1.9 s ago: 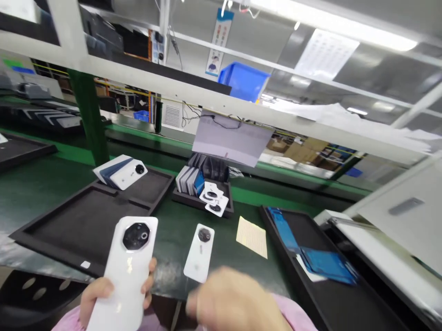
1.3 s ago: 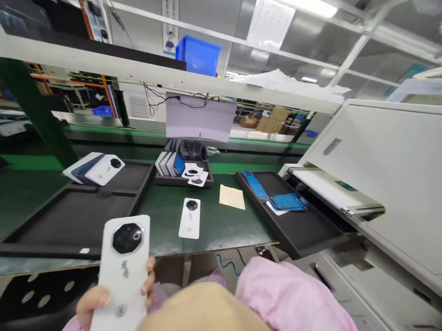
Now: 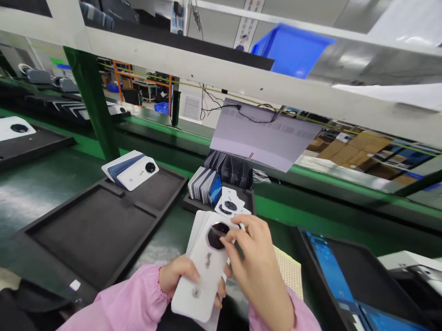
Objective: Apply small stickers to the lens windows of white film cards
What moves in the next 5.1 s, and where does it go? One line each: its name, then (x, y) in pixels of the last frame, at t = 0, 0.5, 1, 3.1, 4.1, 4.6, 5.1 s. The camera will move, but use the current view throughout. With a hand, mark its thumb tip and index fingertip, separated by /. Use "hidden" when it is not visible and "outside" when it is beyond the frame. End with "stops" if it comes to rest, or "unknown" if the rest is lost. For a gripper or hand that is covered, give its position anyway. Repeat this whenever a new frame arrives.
stack of white film cards: (203, 265) (206, 267) (209, 271) (192, 247) (202, 271) stops
white film card: (205, 267) (207, 274) (211, 281) (271, 257) (203, 326) hidden hidden
white film card: hidden hidden hidden (193, 247) (206, 274) (200, 269) (203, 271)
translucent lens film: (219, 236) hidden hidden (290, 242) hidden hidden hidden
translucent lens film: hidden hidden hidden (198, 217) (219, 248) (221, 263) (226, 284)
left hand: (196, 281)/(226, 276) (196, 281)/(234, 278) (200, 286)/(238, 285) (186, 262)/(217, 251) (198, 301)/(229, 282) (189, 284)/(225, 279) (192, 286)/(229, 283)

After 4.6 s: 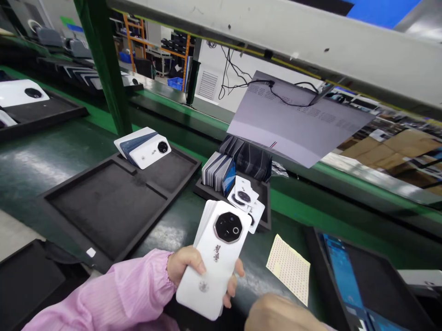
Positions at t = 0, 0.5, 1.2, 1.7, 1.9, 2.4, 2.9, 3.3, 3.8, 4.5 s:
stack of white film cards: (213, 258) (215, 261) (217, 264) (217, 263) (217, 263) (218, 263) (219, 264) (219, 265) (220, 264) (212, 254)
white film card: (214, 259) (217, 262) (218, 265) (218, 265) (218, 265) (220, 265) (220, 266) (222, 267) (222, 266) (377, 268)
translucent lens film: (241, 259) (249, 285) (272, 246) (270, 245) (270, 245) (257, 249) (251, 243) (242, 243) (239, 237) (422, 275)
left hand: (202, 273)/(240, 273) (205, 275)/(244, 278) (205, 277)/(246, 285) (204, 278)/(247, 282) (205, 277)/(248, 281) (206, 279)/(249, 283) (209, 280)/(250, 284) (211, 283)/(252, 285) (210, 282)/(251, 284) (202, 268)/(240, 261)

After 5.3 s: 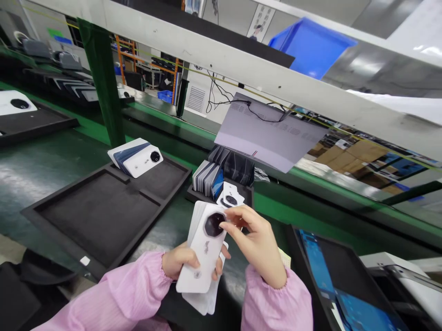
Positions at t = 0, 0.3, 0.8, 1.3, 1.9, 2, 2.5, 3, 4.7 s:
stack of white film cards: (202, 248) (205, 251) (208, 252) (207, 255) (209, 256) (209, 256) (209, 258) (209, 259) (197, 256)
white film card: (205, 249) (209, 254) (210, 253) (209, 256) (211, 258) (211, 259) (210, 259) (210, 260) (200, 311)
translucent lens film: (215, 224) (221, 232) (229, 248) (242, 274) (228, 239) (237, 243) (245, 243) (241, 236) hidden
left hand: (198, 269)/(227, 255) (200, 277)/(229, 259) (199, 269)/(225, 264) (199, 268)/(233, 268) (201, 271)/(236, 273) (200, 269)/(235, 273) (199, 268)/(236, 273) (201, 267)/(237, 274) (187, 265)/(226, 263)
right hand: (226, 224)/(226, 218) (226, 222)/(229, 223) (231, 263)/(232, 279) (263, 266)/(257, 268) (244, 237)/(242, 236) (247, 240)/(245, 240) (257, 240)/(257, 236) (254, 232)/(254, 226) unknown

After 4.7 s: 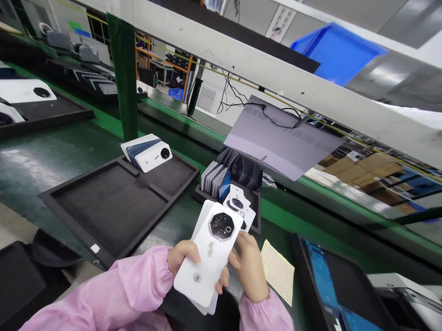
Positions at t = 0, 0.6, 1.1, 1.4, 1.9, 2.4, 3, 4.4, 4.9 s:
stack of white film cards: (207, 253) (213, 257) (214, 254) (216, 256) (216, 257) (217, 256) (217, 258) (222, 248) (222, 249)
white film card: (209, 255) (217, 261) (216, 255) (217, 257) (217, 258) (218, 258) (218, 259) (223, 249) (223, 250)
translucent lens film: (222, 226) (233, 242) (243, 243) (249, 243) (261, 243) (259, 237) (248, 218) hidden hidden
left hand: (197, 261)/(235, 264) (208, 283)/(239, 276) (204, 260)/(241, 266) (210, 261)/(245, 268) (210, 262)/(245, 271) (211, 266)/(246, 271) (210, 268)/(246, 273) (217, 254)/(243, 252) (217, 256)/(244, 254)

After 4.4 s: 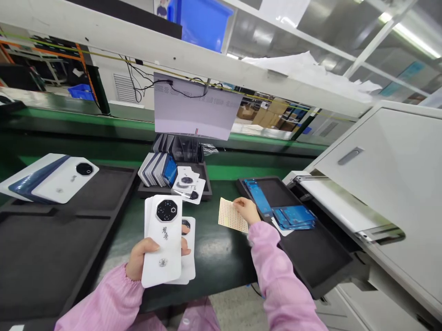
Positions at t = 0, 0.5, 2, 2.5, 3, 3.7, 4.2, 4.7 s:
stack of white film cards: (163, 240) (164, 241) (165, 242) (165, 242) (162, 244) (166, 247) stops
white film card: (164, 240) (165, 241) (166, 242) (166, 242) (164, 243) (168, 248) (172, 249) (172, 249)
left hand: (158, 249)/(185, 230) (159, 251)/(186, 232) (159, 252)/(187, 232) (160, 252)/(187, 233) (158, 256)/(187, 234) (164, 271)/(181, 258) (166, 275)/(179, 263) (168, 273)/(177, 267)
right hand: (232, 204)/(232, 202) (230, 203)/(231, 201) (230, 203)/(230, 201) (231, 201)/(231, 200) (227, 212)/(227, 214) (177, 236)/(176, 238) stops

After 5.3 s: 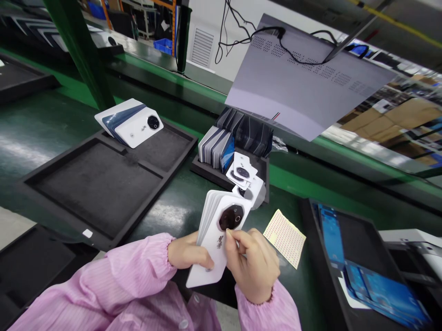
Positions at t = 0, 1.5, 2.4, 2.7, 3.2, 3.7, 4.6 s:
left hand: (210, 267)/(223, 266) (210, 269)/(219, 267) (211, 269)/(225, 264) (204, 259)/(225, 248) (203, 255)/(229, 240) (203, 256)/(224, 245) (203, 250)/(238, 243)
right hand: (229, 231)/(229, 235) (230, 232)/(229, 235) (230, 235)/(226, 229) (230, 241)/(225, 228) (226, 238)/(222, 222) (225, 239)/(221, 224) (329, 275)/(321, 286)

